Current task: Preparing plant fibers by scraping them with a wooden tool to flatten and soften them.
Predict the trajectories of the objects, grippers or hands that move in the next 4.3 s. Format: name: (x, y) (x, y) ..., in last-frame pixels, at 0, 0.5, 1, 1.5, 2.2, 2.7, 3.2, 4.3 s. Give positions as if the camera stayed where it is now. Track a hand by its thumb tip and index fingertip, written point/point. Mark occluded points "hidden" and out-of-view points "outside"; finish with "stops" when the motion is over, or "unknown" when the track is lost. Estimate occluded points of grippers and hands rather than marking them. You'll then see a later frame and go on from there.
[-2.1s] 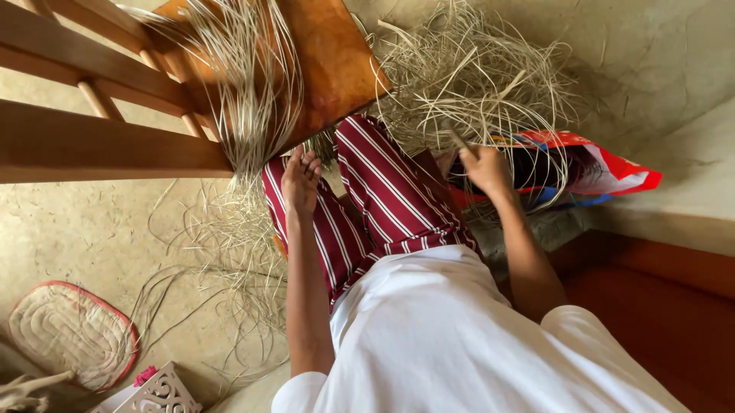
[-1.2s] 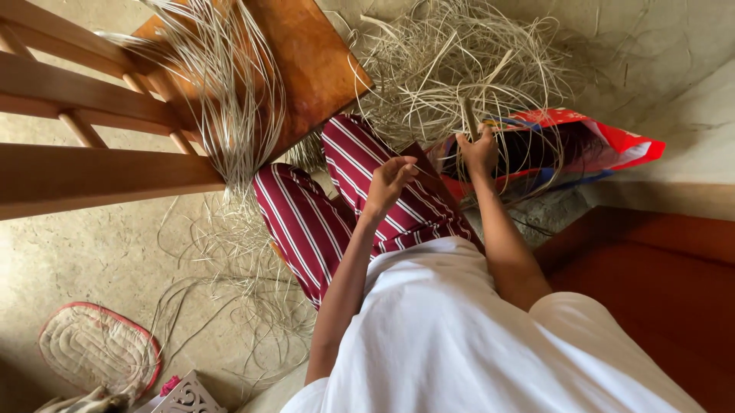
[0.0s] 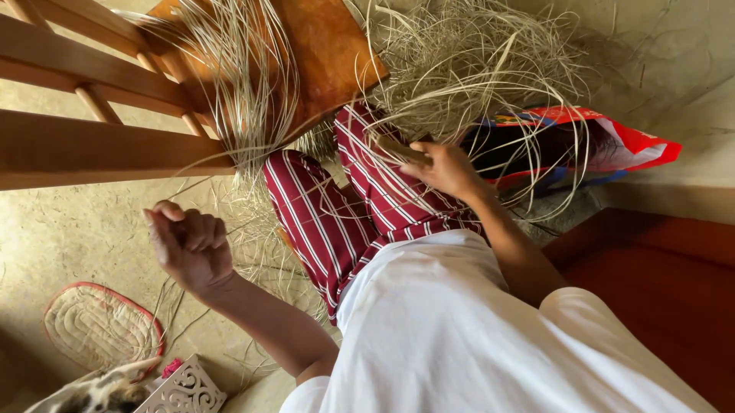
flat wooden scraper: (423, 161) (388, 205) (448, 172) (509, 133) (409, 158) (509, 72) (405, 280) (379, 191)
bundle of pale fiber strips: (402, 120) (421, 146) (416, 133) (414, 113) (429, 117) (437, 96) (420, 118) (305, 149)
left hand: (151, 216)/(177, 212) (305, 182)/(277, 178) (338, 157)/(341, 150) (317, 158)/(316, 142) (377, 154)/(355, 115) (379, 166)/(382, 148) (322, 207)/(305, 207) (315, 178)/(344, 184)
right hand: (404, 174)/(414, 164) (384, 213)/(375, 202) (429, 178)/(425, 169) (487, 130)/(497, 131) (393, 170)/(398, 151) (465, 87)/(471, 80) (401, 286)/(375, 276) (352, 173)/(369, 212)

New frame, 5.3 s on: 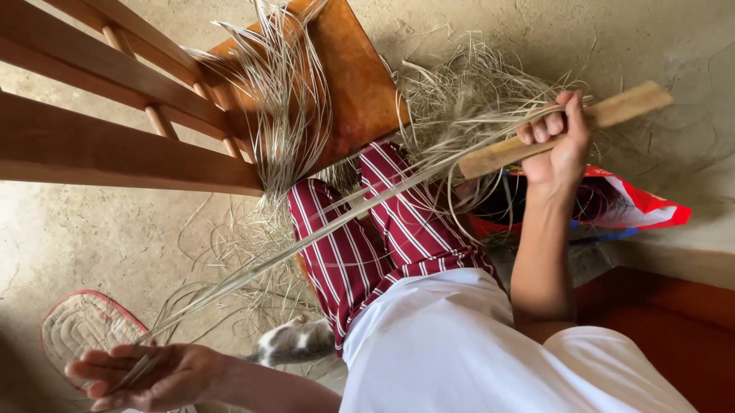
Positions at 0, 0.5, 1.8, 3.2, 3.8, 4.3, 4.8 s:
flat wooden scraper: (563, 130) (444, 176) (403, 178) (590, 173) (417, 213) (423, 170) (610, 51)
bundle of pale fiber strips: (350, 213) (359, 208) (326, 210) (326, 223) (326, 156) (370, 154) (383, 79)
left hand: (141, 396)/(106, 373) (278, 244)/(284, 243) (192, 290)/(202, 282) (259, 276)/(260, 274) (366, 222)/(369, 205) (388, 261)/(385, 271) (284, 273)/(295, 265)
right hand: (562, 95)/(550, 103) (424, 162)/(410, 170) (381, 178)/(381, 187) (572, 162)/(576, 160) (393, 226)/(411, 233) (397, 184)/(400, 186) outside/(585, 35)

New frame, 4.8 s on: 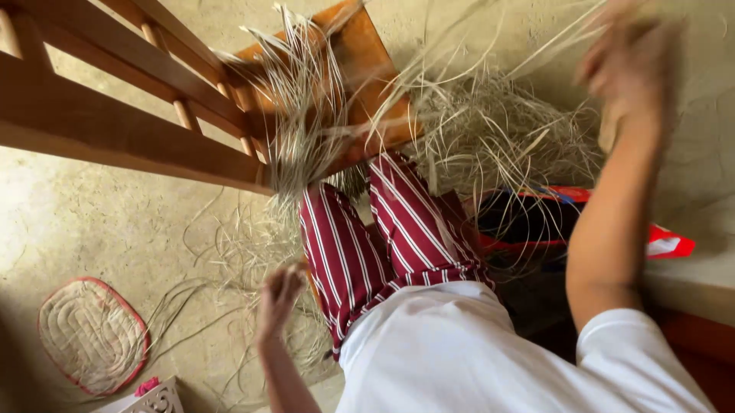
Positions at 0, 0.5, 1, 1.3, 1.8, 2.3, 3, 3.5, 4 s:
flat wooden scraper: (624, 80) (446, 169) (448, 165) (371, 218) (354, 205) (483, 109) (419, 210) (363, 196) (487, 99)
bundle of pale fiber strips: (402, 92) (384, 208) (357, 179) (348, 195) (352, 194) (344, 156) (337, 165) (337, 222) (349, 185)
left hand: (290, 273)/(301, 266) (347, 264)/(359, 264) (350, 219)/(358, 227) (354, 225)/(355, 236) (352, 236)/(349, 259) (249, 247)/(265, 246) (309, 205)/(321, 228) (328, 240)/(351, 273) (207, 359)/(229, 360)
right hand: (605, 24)/(600, 64) (427, 156)/(421, 162) (422, 161)/(416, 163) (352, 217)/(338, 204) (333, 194)/(343, 206) (473, 86)/(480, 102) (415, 208)/(385, 188) (340, 188)/(340, 205) (481, 77)/(479, 88)

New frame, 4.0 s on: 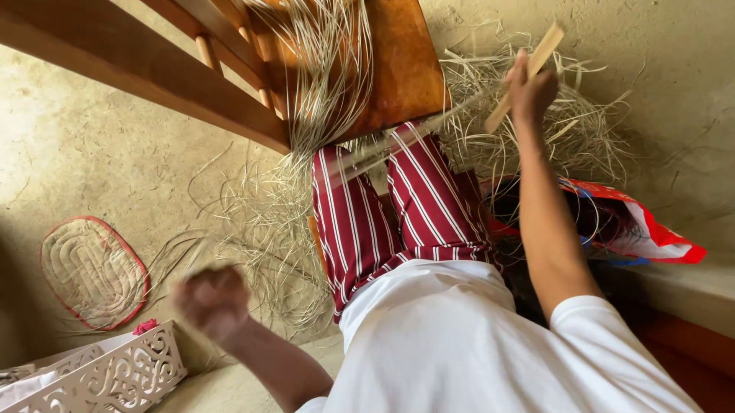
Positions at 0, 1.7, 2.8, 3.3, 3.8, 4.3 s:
flat wooden scraper: (525, 78) (446, 114) (469, 57) (548, 28) (404, 190) (369, 162)
bundle of pale fiber strips: (373, 153) (324, 178) (363, 171) (378, 117) (320, 139) (333, 186)
left hand: (218, 310)/(239, 314) (109, 325)/(138, 309) (295, 244)/(306, 248) (292, 194)/(307, 205) (295, 176)/(312, 191) (323, 195)/(342, 209)
right hand: (522, 53)/(518, 65) (444, 86)/(436, 107) (456, 35)/(459, 57) outside/(549, 4) (386, 187)/(362, 164) (339, 168)/(334, 153)

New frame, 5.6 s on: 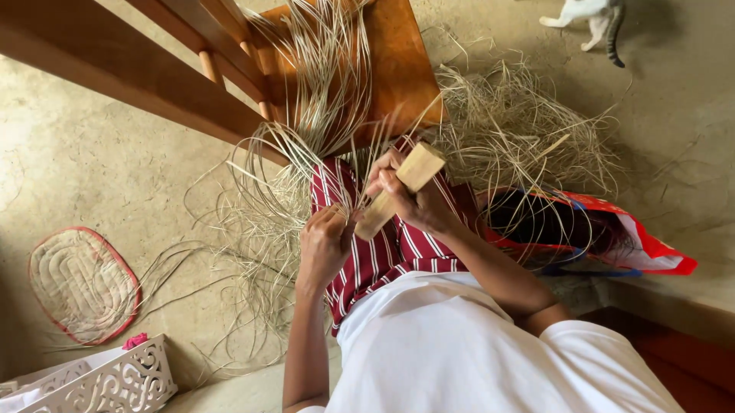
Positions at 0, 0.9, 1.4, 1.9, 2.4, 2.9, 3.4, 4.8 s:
flat wooden scraper: (397, 192) (371, 201) (447, 120) (373, 167) (417, 124) (360, 160) (391, 143) (443, 104)
bundle of pale fiber strips: (339, 189) (328, 182) (342, 214) (346, 166) (349, 199) (343, 209) (359, 200) (339, 202)
left hand: (352, 223)/(347, 234) (350, 220)/(345, 231) (266, 278)/(271, 297) (368, 199)/(366, 201) (315, 245)/(321, 256) (328, 211)/(328, 197) (343, 228)/(353, 240) (268, 284)/(277, 278)
right hand: (376, 183)/(366, 188) (349, 204)/(360, 214) (438, 92)/(440, 119) (363, 169)/(376, 184) (399, 99)/(407, 128) (355, 158)/(369, 168) (365, 134)/(383, 155) (438, 73)/(439, 102)

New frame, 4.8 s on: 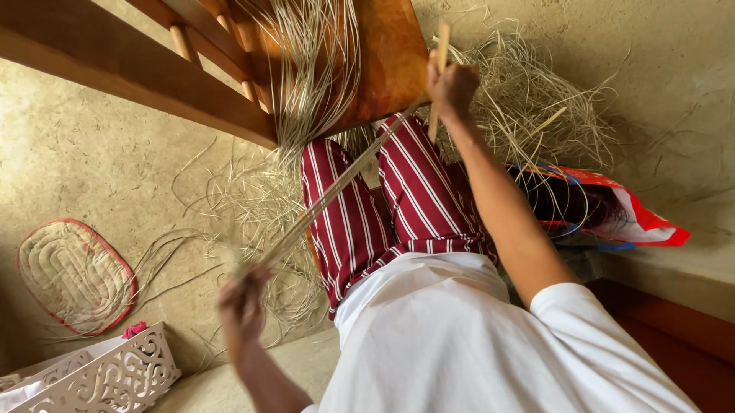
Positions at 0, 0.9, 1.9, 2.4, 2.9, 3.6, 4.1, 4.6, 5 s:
flat wooden scraper: (439, 83) (362, 142) (325, 194) (434, 122) (447, 40) (493, 153) (482, 128) (446, 189) (558, 131)
bundle of pale fiber strips: (333, 189) (334, 146) (297, 195) (320, 173) (319, 46) (373, 58) stops
bundle of pale fiber strips: hidden hidden hidden hidden hidden hidden (496, 145) (459, 147) (382, 181)
left hand: (263, 278)/(272, 272) (357, 183)/(360, 182) (283, 196)/(293, 161) (202, 263)/(208, 250) (283, 99)/(276, 92) (356, 154)/(364, 150) (375, 156)/(381, 153) (410, 180)/(415, 177) (240, 213)/(261, 234)
right hand: (433, 50)/(434, 81) (354, 144)/(368, 157) (326, 214)/(337, 213) (412, 108)/(414, 123) (428, 40)/(424, 59) (481, 157)/(482, 165) (474, 140)/(479, 137) (431, 186)/(430, 171) (550, 133)/(546, 133)

